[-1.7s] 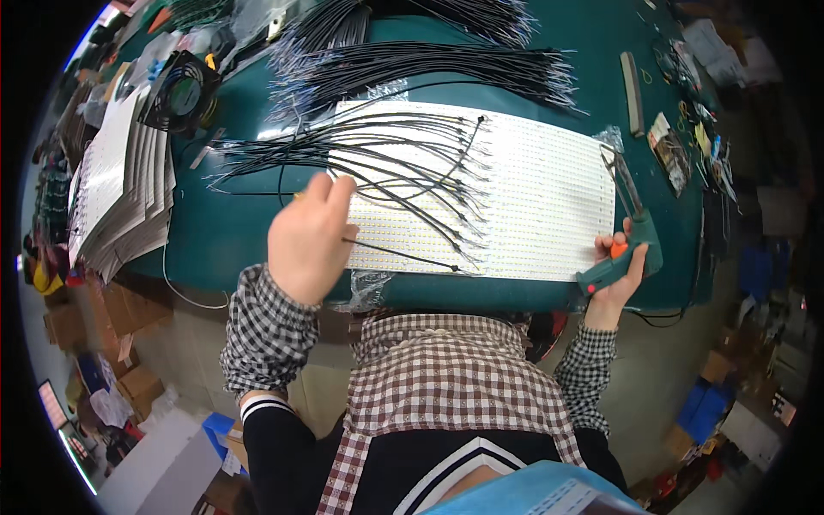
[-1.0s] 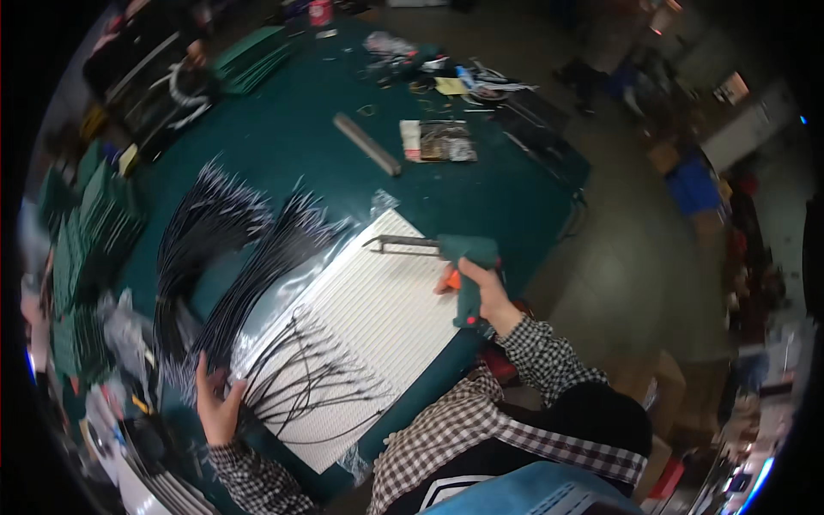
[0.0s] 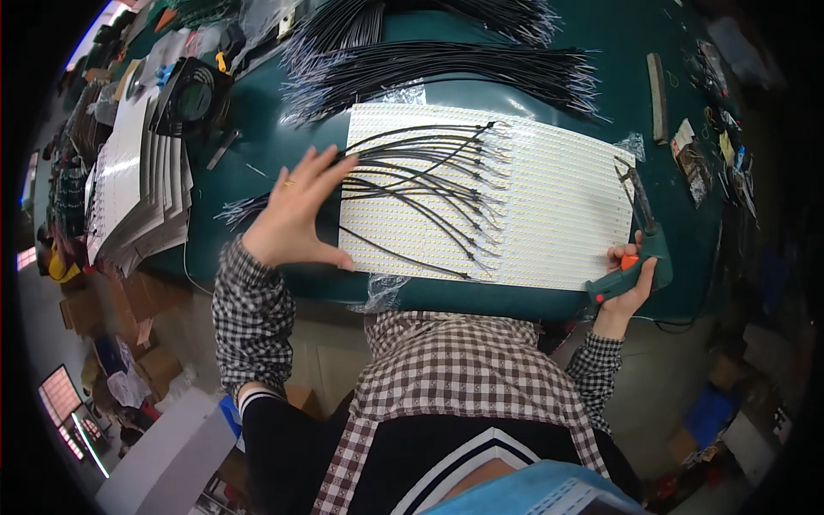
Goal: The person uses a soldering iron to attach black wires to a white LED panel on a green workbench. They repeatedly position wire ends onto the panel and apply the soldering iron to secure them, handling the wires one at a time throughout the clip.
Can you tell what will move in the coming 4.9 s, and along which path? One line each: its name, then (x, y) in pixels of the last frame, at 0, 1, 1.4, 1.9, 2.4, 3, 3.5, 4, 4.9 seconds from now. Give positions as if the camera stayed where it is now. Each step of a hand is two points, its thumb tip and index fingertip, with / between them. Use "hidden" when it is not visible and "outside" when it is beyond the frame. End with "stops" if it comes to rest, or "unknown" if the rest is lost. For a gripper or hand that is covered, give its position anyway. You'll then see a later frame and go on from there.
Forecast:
green soldering gun: (650, 241) (646, 240) (644, 239) (675, 256) (688, 268) (684, 291) (662, 241) (649, 233) (667, 229)
white LED panel with wires attached: (496, 200) (479, 195) (479, 191) (438, 184) (481, 190) (536, 199) (517, 218) stops
small bunch of black wires: (380, 180) (375, 177) (376, 171) (309, 158) (428, 168) (621, 215) (416, 205) (449, 213) (449, 213)
left hand: (347, 240)/(338, 158) (342, 212)/(318, 208) (337, 211)/(315, 205) (213, 213)/(208, 171) unknown
right hand: (655, 260)/(636, 232) (649, 259)/(629, 229) (645, 258)/(624, 228) (677, 274)/(662, 240) (687, 285)/(680, 255) (681, 307)/(675, 278) (662, 253)/(646, 226) (650, 249)/(632, 222) (660, 256)/(655, 222)

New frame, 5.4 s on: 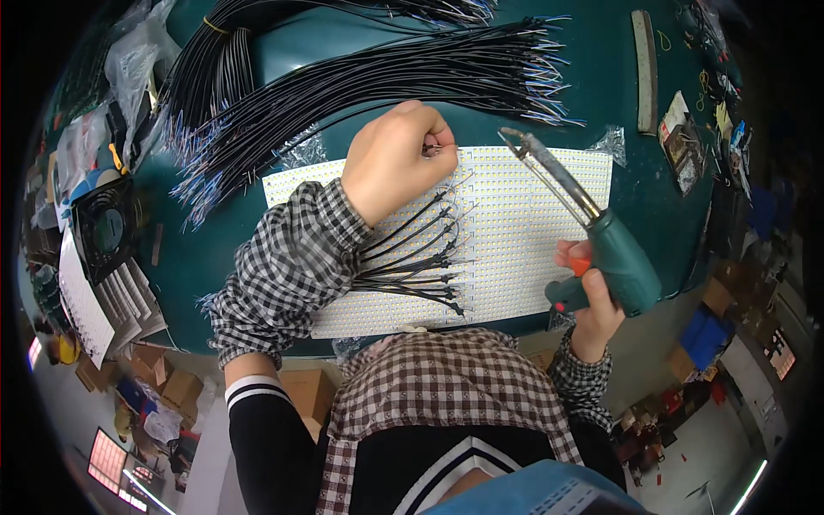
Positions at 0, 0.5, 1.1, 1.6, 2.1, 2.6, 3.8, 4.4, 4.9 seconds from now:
green soldering gun: (610, 237) (594, 242) (571, 242) (568, 242) (574, 246) (568, 244) (592, 246) (598, 253) (584, 260)
left hand: (447, 150)/(439, 141) (445, 150)/(438, 143) (448, 152)/(441, 145) (450, 154)/(442, 147) (451, 155)/(443, 148) (452, 157)/(445, 148) (452, 201)/(446, 185) (455, 172)/(450, 167) (456, 174)/(448, 168)
right hand: (591, 272)/(589, 231) (565, 274)/(572, 245) (538, 276)/(552, 251) (534, 276)/(549, 257) (536, 280)/(551, 260) (535, 280)/(545, 264) (564, 274)/(563, 263) (571, 284)/(574, 258) (551, 294)/(562, 264)

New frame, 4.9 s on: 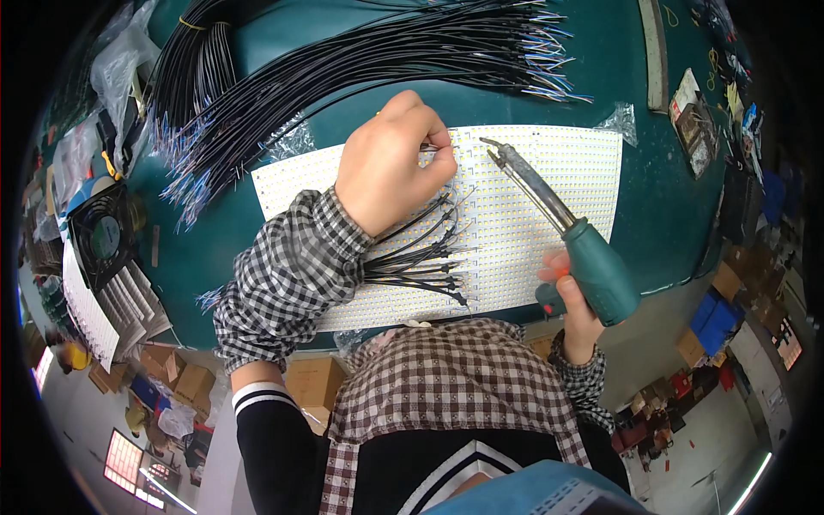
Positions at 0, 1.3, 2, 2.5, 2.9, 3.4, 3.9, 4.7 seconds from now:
green soldering gun: (587, 243) (568, 242) (576, 245) (588, 244) (596, 247) (597, 248) (595, 252) (574, 259)
left hand: (445, 149)/(435, 143) (441, 150)/(433, 143) (441, 149)/(435, 141) (443, 188)/(437, 173) (429, 167)/(429, 162) (443, 167)/(439, 157) (451, 165)/(446, 162) (452, 169)/(444, 167)
right hand: (550, 278)/(563, 246) (531, 281)/(558, 235) (535, 282)/(565, 237) (555, 276)/(559, 252) (571, 280)/(566, 257) (574, 278)/(569, 252) (571, 282)/(567, 253) (535, 294)/(563, 249)

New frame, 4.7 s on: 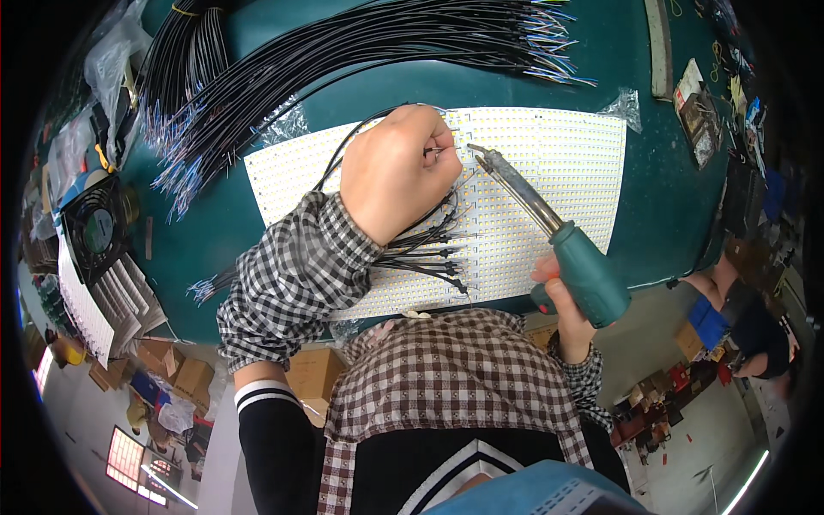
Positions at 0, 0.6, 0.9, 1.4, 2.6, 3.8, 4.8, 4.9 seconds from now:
green soldering gun: (574, 246) (567, 244) (567, 243) (573, 244) (598, 244) (570, 254) (563, 254) (569, 256)
left hand: (447, 151)/(438, 149) (448, 151)/(439, 149) (448, 151)/(439, 149) (449, 151)/(439, 149) (449, 170)/(446, 163) (445, 163)/(443, 158) stops
right hand: (534, 282)/(563, 236) (529, 280)/(557, 235) (529, 279)/(556, 234) (533, 280)/(563, 233) (572, 275)/(568, 250) (532, 289)/(559, 246) stops

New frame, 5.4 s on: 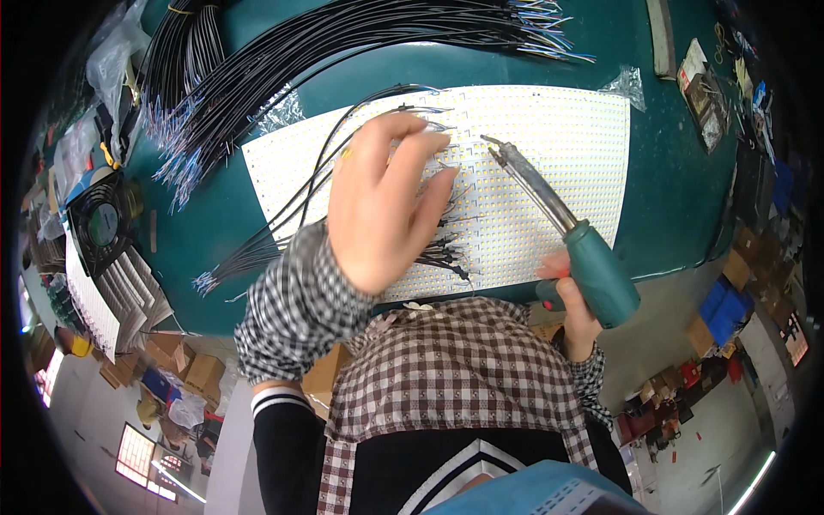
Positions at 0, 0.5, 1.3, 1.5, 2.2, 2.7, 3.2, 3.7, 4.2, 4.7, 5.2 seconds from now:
green soldering gun: (587, 247) (605, 244) (602, 257) (595, 258) (580, 255) (577, 255) (583, 256) (592, 258) (595, 265) (596, 263) (589, 265)
left hand: (447, 162)/(439, 147) (421, 178)/(430, 170) (441, 164)/(436, 157) (442, 162)/(436, 157) (449, 161)/(439, 162) (448, 162)/(438, 161) (445, 162)/(437, 158) (435, 205)/(431, 190) (435, 172)/(433, 165) (448, 167)/(441, 156) (446, 167)/(438, 160)
right hand: (560, 272)/(557, 251) (578, 276)/(573, 250) (571, 292)/(570, 253) (567, 291)/(565, 255) (538, 292)/(565, 245) (533, 292)/(564, 245) (538, 293)/(568, 245) (564, 290)/(560, 266) stops

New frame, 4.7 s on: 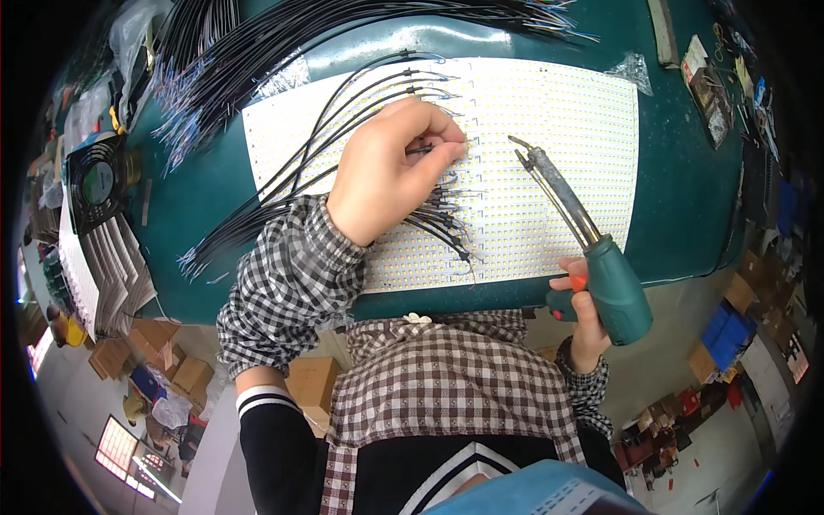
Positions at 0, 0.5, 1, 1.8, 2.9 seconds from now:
green soldering gun: (605, 261) (598, 264) (590, 262) (584, 258) (608, 260)
left hand: (456, 153)/(450, 141) (454, 154)/(446, 145) (455, 153)/(447, 147) (455, 152)/(447, 146) (443, 164)/(444, 151)
right hand: (578, 292)/(576, 256) (571, 293)/(570, 257) (544, 297)/(576, 247) (539, 296)/(570, 246) (581, 289)/(575, 262)

